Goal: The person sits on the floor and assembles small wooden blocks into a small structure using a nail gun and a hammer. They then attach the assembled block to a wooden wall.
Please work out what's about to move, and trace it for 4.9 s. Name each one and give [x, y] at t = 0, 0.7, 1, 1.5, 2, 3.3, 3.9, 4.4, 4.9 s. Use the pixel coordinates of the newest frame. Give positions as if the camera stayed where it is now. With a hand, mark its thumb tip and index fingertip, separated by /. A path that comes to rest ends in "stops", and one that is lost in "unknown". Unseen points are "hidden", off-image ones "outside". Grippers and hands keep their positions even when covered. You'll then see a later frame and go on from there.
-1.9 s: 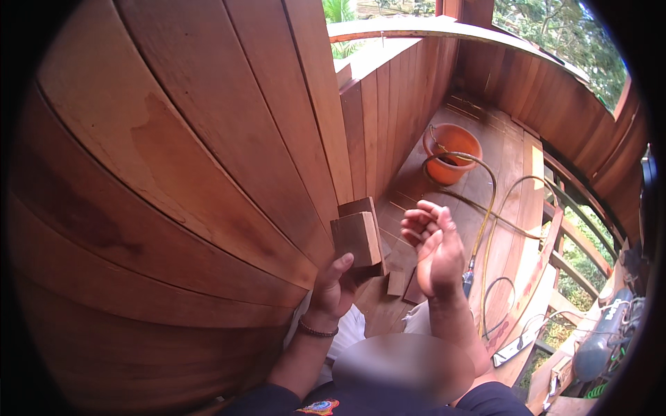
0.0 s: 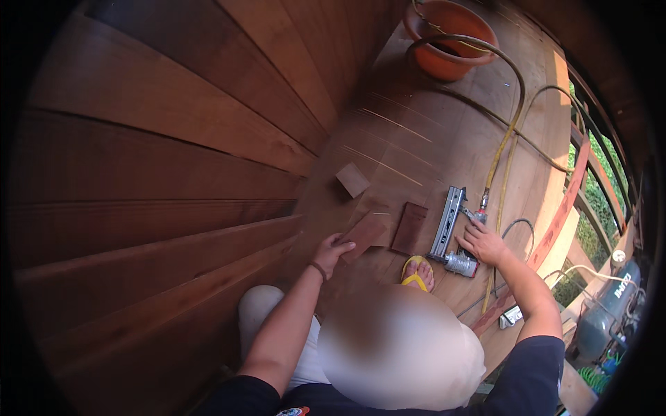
pneumatic nail gun: [458, 237] [430, 255] [376, 254] [361, 239] [363, 230] [444, 228] stops
wooden block with reddish backing board: [363, 235] [352, 232] [353, 228] [350, 226] [350, 225] [380, 233] [386, 240] stops
left hand: [353, 243]/[350, 234] [348, 244]/[340, 241] [348, 240]/[343, 239] [350, 242]/[345, 238] [346, 244]/[341, 237] [355, 241]/[397, 233] stops
right hand: [471, 245]/[458, 234] [440, 267]/[434, 245] [389, 260]/[389, 243] [373, 249]/[378, 236] [375, 245]/[378, 233] [407, 265]/[422, 202] [394, 273]/[406, 211] [393, 274]/[405, 211] [391, 271]/[399, 207]

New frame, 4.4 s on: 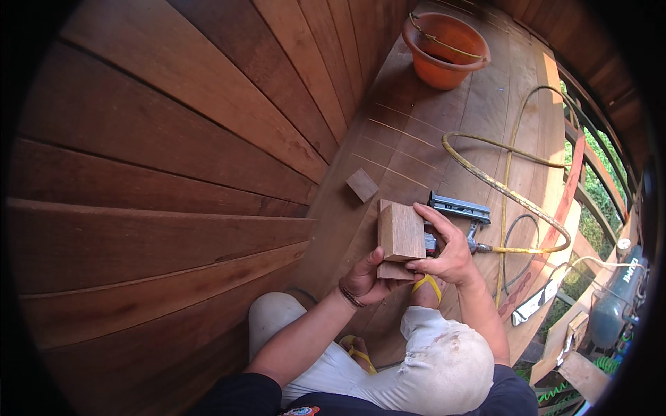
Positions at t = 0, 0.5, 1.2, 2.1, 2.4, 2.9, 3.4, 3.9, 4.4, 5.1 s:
pneumatic nail gun: [454, 224] [454, 224] [454, 224] [375, 265] [361, 264] [364, 247] [364, 234] [353, 235] [351, 250] [460, 228]
wooden block with reddish backing board: [401, 236] [399, 234] [367, 218] [349, 235] [350, 235] [350, 233] [351, 233] [348, 242] [354, 226] [350, 229]
left hand: [376, 246]/[412, 238] [376, 245]/[409, 234] [365, 233]/[362, 226] [335, 250]/[332, 244] [338, 250]/[335, 244] [340, 251]/[337, 245] [341, 251]/[337, 245] [346, 257]/[341, 256] [336, 253]/[341, 247] [362, 247]/[334, 230]
right hand: [409, 268]/[416, 207] [407, 265]/[410, 204] [444, 251]/[446, 222] [388, 284]/[386, 265] [381, 279]/[383, 263] [385, 266]/[385, 251] [382, 254]/[383, 241] [375, 253]/[375, 237] [375, 264]/[375, 249] [462, 247]/[469, 225]

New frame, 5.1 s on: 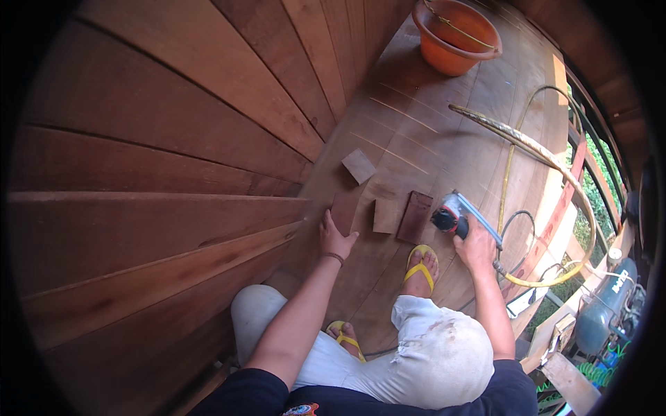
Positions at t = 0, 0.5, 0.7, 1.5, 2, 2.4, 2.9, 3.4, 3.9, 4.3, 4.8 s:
pneumatic nail gun: [459, 218] [476, 223] stops
wooden block with reddish backing board: [344, 211] [341, 217] [340, 224] stops
light wooden block with drilled holes: [384, 215] [384, 215] [384, 215] [384, 210] [378, 226] [369, 228] [381, 229] [382, 230] [391, 231] [397, 234] [399, 231]
dark reddish wooden board: [414, 217] [414, 217] [414, 217] [422, 209] [417, 208] [392, 217] [393, 223] [390, 216] [377, 228] [383, 237] [382, 234]
left hand: [355, 231]/[327, 211] [331, 223]/[341, 222] [324, 229]/[330, 231] [388, 224]/[367, 197] [354, 233]/[369, 214] [370, 222]/[378, 209] [388, 228]/[375, 211] [389, 234]/[368, 218] [373, 223]/[384, 216] [384, 238]/[394, 229] [396, 236]/[401, 226]
right hand: [459, 238]/[467, 216] [465, 247]/[475, 223] [447, 248]/[455, 229] [396, 238]/[414, 220] [400, 236]/[416, 211] [388, 262]/[399, 216] [394, 255]/[397, 222] [386, 260]/[392, 231] [400, 248]/[400, 227] [395, 251]/[409, 226] [400, 248]/[407, 228]

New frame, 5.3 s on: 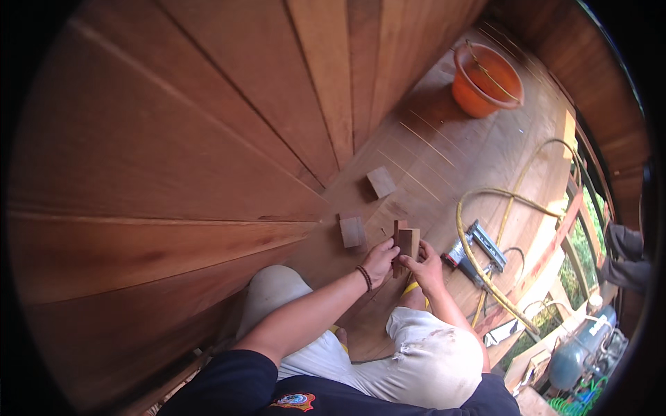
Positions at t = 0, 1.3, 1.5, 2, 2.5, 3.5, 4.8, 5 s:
light wooden block with drilled holes: [409, 242] [399, 237] [397, 239] [398, 261] [393, 228] [380, 256] hidden hidden
dark reddish wooden board: [398, 242] [389, 226] [388, 220] [401, 250] [388, 205] [383, 245] [387, 239] [388, 238]
left hand: [399, 248]/[406, 238] [393, 241]/[394, 226] [387, 243]/[391, 224] [387, 267]/[396, 241] [393, 238]/[391, 219] [375, 230]/[372, 235] [378, 239]/[376, 229] [380, 245]/[376, 221]
right hand: [401, 258]/[414, 240] [402, 250]/[405, 236] [404, 252]/[407, 236] [410, 270]/[414, 232] [400, 254]/[410, 232] [398, 270]/[404, 249] [403, 258]/[406, 230] [406, 255]/[403, 228]

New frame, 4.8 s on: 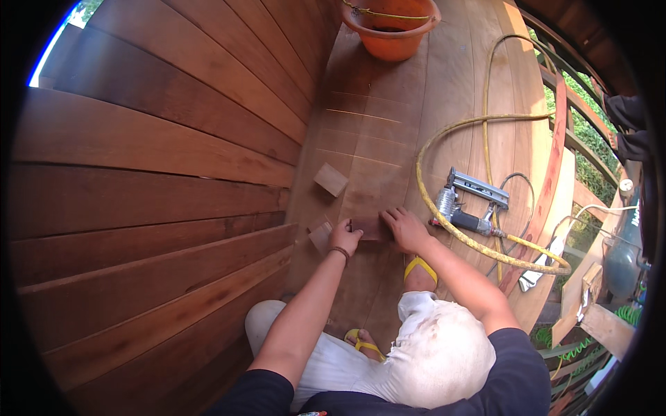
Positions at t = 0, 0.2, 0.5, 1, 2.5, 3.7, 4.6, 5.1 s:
pneumatic nail gun: [468, 204] [468, 204] [468, 204] [468, 204] [390, 206] [386, 208] [373, 218] [370, 221]
dark reddish wooden board: [370, 228] [370, 227] [379, 229] [377, 215] [358, 212] [353, 213] [371, 197] [370, 196]
left hand: [363, 231]/[358, 222] [365, 237]/[351, 215] [372, 246]/[365, 213] [369, 234]/[362, 207] [359, 224]/[347, 203] [355, 228]/[346, 202] stops
right hand: [394, 241]/[383, 212] [395, 236]/[379, 211] [399, 231]/[382, 208] [462, 230]/[463, 202] [402, 228]/[409, 226] [402, 229]/[407, 224] [390, 239]/[391, 228] [388, 238]/[399, 235]

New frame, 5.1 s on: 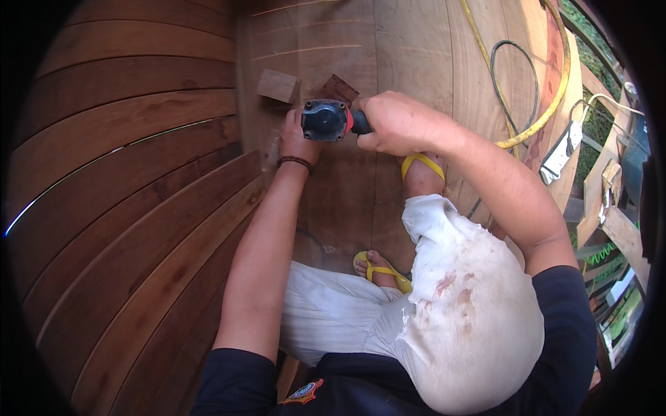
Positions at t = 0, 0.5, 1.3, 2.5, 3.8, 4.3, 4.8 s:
pneumatic nail gun: [332, 121] [326, 133] [325, 107] [454, 78] [453, 76] [453, 76] [456, 112]
wooden block with reddish backing board: [272, 154] hidden hidden hidden hidden [311, 168] [254, 289]
light wooden block with drilled holes: hidden hidden hidden [339, 137] [341, 160] [335, 162] [283, 284]
dark reddish wooden board: [335, 93] [331, 99] [321, 118] [333, 125] [328, 133] [344, 149] [304, 270]
left hand: [323, 131]/[311, 110] [314, 143]/[296, 118] [317, 146]/[297, 119] [314, 135]/[311, 128] [312, 148]/[341, 133] [289, 164]/[316, 134] [219, 299]/[262, 229]
right hand: [365, 137]/[379, 129] [359, 148]/[367, 136] [359, 126]/[368, 113] [409, 126]/[409, 83] [361, 178]/[356, 142] [431, 111]/[437, 89] [468, 145]/[467, 125]

